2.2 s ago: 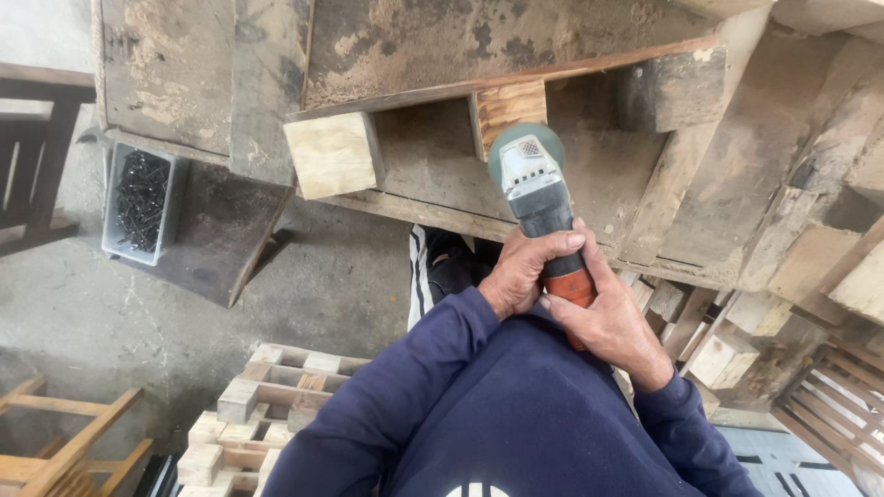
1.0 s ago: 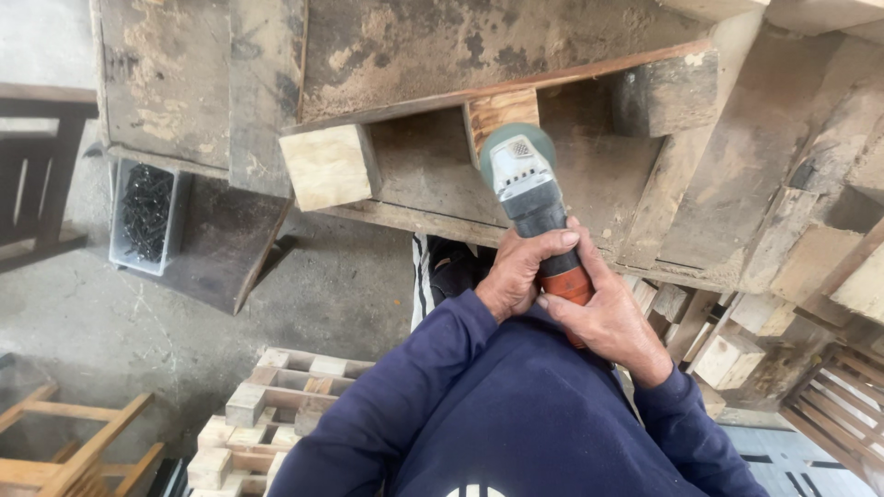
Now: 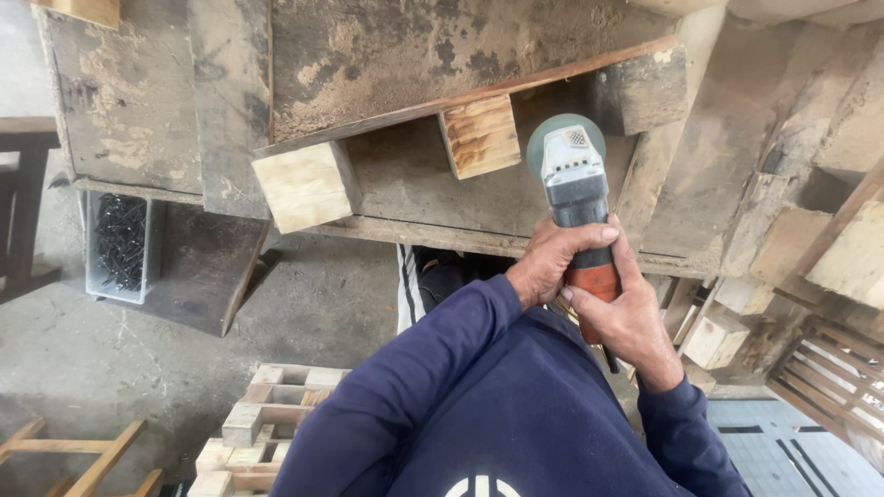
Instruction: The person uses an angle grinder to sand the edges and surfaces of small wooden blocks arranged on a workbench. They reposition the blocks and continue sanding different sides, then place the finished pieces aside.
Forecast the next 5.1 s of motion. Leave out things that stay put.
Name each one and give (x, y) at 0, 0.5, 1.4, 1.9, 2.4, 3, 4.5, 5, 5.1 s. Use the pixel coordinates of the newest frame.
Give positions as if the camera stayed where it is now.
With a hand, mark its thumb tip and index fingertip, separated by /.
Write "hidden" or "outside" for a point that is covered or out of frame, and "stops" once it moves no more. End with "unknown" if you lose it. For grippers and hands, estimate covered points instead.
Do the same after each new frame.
orange and gray angle grinder: (581, 215) (518, 211) (577, 212) (538, 218) (553, 191) (547, 193) (515, 196) (503, 192) (507, 201)
left hand: (606, 234)/(606, 223) (549, 233)/(547, 217) (606, 232)/(605, 223) (572, 230)/(570, 221) (581, 198)/(583, 205) (575, 202)/(575, 206) (546, 210)/(545, 201) (536, 203)/(535, 196) (536, 213)/(534, 202)
right hand: (568, 291)/(618, 218) (528, 296)/(554, 211) (565, 290)/(612, 210) (542, 301)/(578, 219) (553, 272)/(591, 186) (541, 273)/(587, 192) (525, 283)/(556, 191) (522, 279)/(544, 190) (523, 287)/(545, 194)

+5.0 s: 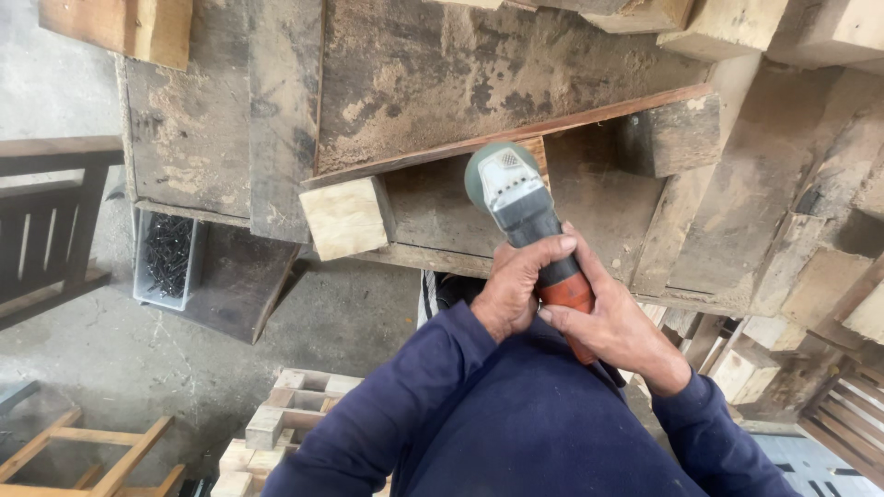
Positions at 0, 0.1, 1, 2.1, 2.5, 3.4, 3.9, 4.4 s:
orange and gray angle grinder: (533, 231) (537, 240) (582, 274) (577, 262) (698, 243) (704, 190) (710, 208) (735, 186)
left hand: (566, 244)/(565, 235) (565, 254)/(563, 240) (615, 298)/(611, 283) (611, 290)/(607, 272) (733, 271)/(724, 267) (749, 216)/(734, 209) (759, 217)/(743, 212) (784, 215)/(765, 217)
right hand: (550, 316)/(574, 229) (550, 325)/(575, 234) (577, 355)/(617, 280) (576, 345)/(612, 268) (676, 321)/(729, 258) (710, 280)/(740, 203) (713, 289)/(742, 213) (738, 273)/(774, 205)

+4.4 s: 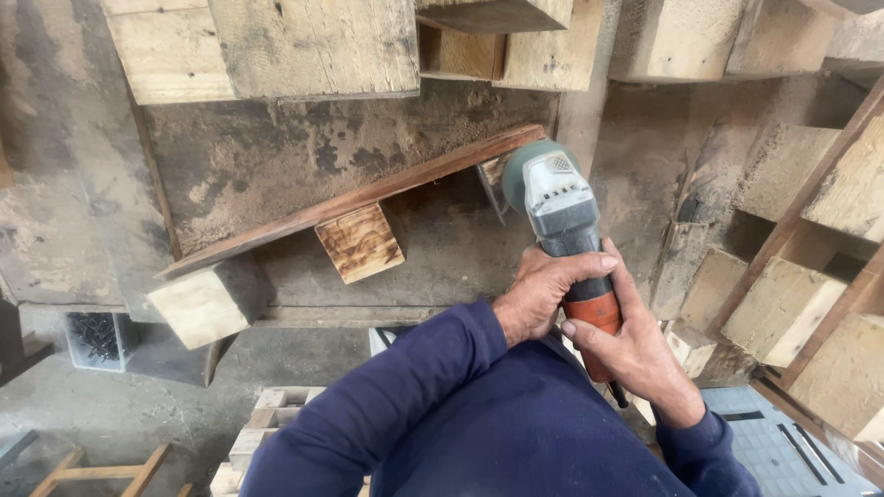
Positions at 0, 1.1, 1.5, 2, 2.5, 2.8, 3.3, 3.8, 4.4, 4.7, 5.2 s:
orange and gray angle grinder: (569, 235) (595, 226) (579, 225) (584, 228) (608, 230) (559, 238) (558, 268) (557, 294) (538, 275) (526, 275) (524, 296)
left hand: (605, 268)/(604, 261) (632, 258)/(630, 250) (615, 250)/(613, 242) (618, 250)/(602, 225) (642, 257)/(641, 246) (597, 261)/(591, 246) (595, 293)/(587, 275) (591, 320)/(588, 303) (570, 308)/(570, 291) (556, 299)/(555, 285) (555, 326)/(550, 306)
right hand: (569, 328)/(613, 247) (594, 318)/(637, 240) (583, 313)/(622, 232) (588, 313)/(626, 225) (599, 317)/(644, 235) (568, 327)/(596, 238) (567, 355)/(596, 267) (559, 376)/(591, 295) (533, 364)/(576, 282) (526, 359)/(563, 277) (525, 378)/(561, 300)

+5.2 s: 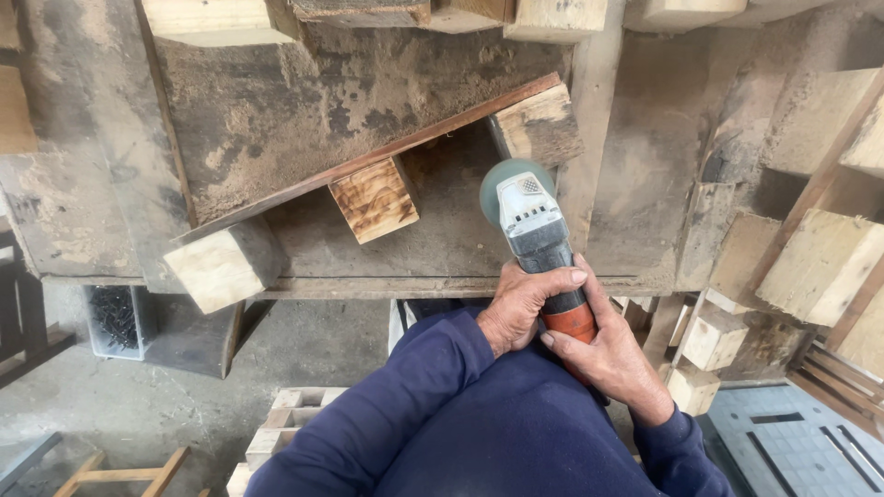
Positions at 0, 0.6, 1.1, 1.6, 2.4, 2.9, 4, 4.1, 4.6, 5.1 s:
orange and gray angle grinder: (543, 248) (567, 255) (624, 222) (589, 213) (609, 213) (590, 231) (622, 204) (621, 183) (616, 181) (614, 192)
left hand: (577, 274)/(571, 258) (601, 279)/(596, 261) (658, 245)/(653, 233) (629, 242)/(624, 226) (648, 239)/(639, 218) (632, 246)/(623, 236) (662, 207)/(651, 204) (666, 206)/(655, 205) (658, 194)/(649, 187) (658, 204)/(640, 196)
right hand: (546, 335)/(582, 255) (567, 339)/(603, 259) (613, 305)/(661, 230) (600, 304)/(629, 219) (611, 298)/(649, 217) (600, 316)/(625, 228) (623, 285)/(657, 193) (624, 277)/(665, 192) (616, 272)/(655, 179) (615, 281)/(657, 189)

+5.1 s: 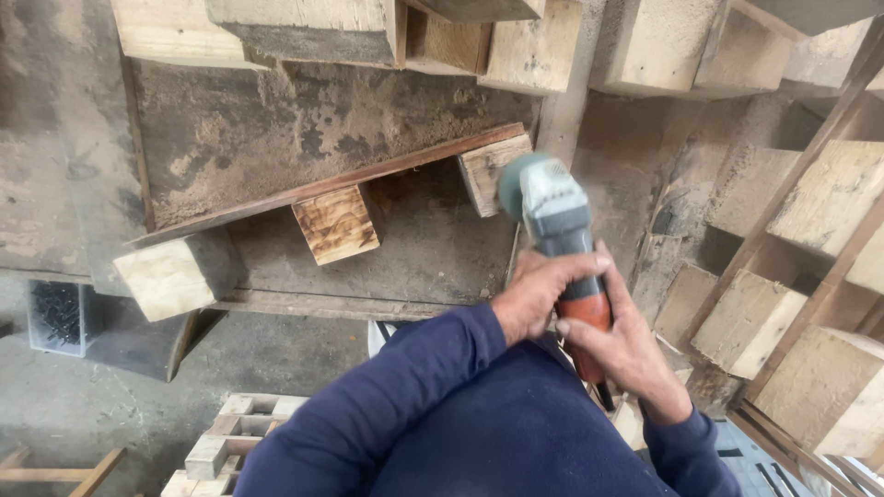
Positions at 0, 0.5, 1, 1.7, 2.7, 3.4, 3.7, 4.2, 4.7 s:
orange and gray angle grinder: (564, 242) (539, 236) (497, 250) (524, 244) (511, 283) (559, 262) (536, 285) (546, 277) (540, 287)
left hand: (600, 258)/(587, 247) (564, 261)/(563, 259) (521, 272)/(522, 270) (547, 270)/(549, 259) (534, 313)/(536, 300) (576, 293)/(575, 275) (559, 314)/(558, 299) (565, 311)/(562, 310) (562, 316)/(557, 314)
right hand: (557, 325)/(603, 242) (528, 323)/(576, 250) (476, 336)/(529, 263) (506, 323)/(558, 258) (494, 361)/(541, 295) (530, 334)/(589, 275) (512, 355)/(564, 294) (517, 348)/(573, 294) (509, 358)/(565, 300)

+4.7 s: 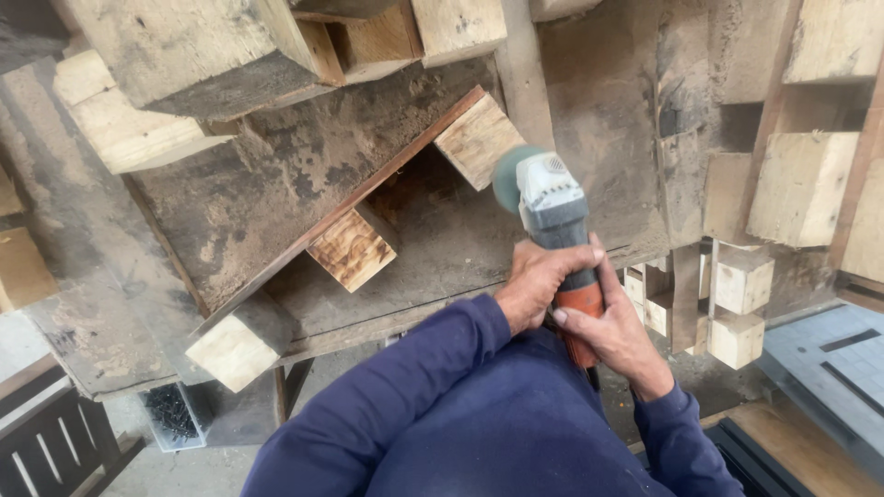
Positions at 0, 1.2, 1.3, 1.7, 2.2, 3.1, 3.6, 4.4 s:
orange and gray angle grinder: (562, 233) (550, 222) (542, 214) (520, 203) (517, 194) (555, 245) (537, 213) (569, 230)
left hand: (593, 252)/(590, 253) (584, 222)/(582, 219) (574, 221)/(577, 220) (552, 207)/(554, 206) (549, 201)/(557, 200) (591, 262)/(584, 246) (569, 216)/(568, 205) (595, 263)/(588, 244)
right hand: (557, 312)/(594, 236) (554, 296)/(583, 205) (549, 295)/(578, 205) (530, 283)/(556, 189) (540, 281)/(560, 188) (575, 325)/(588, 236) (565, 291)/(568, 195) (550, 285)/(563, 243)

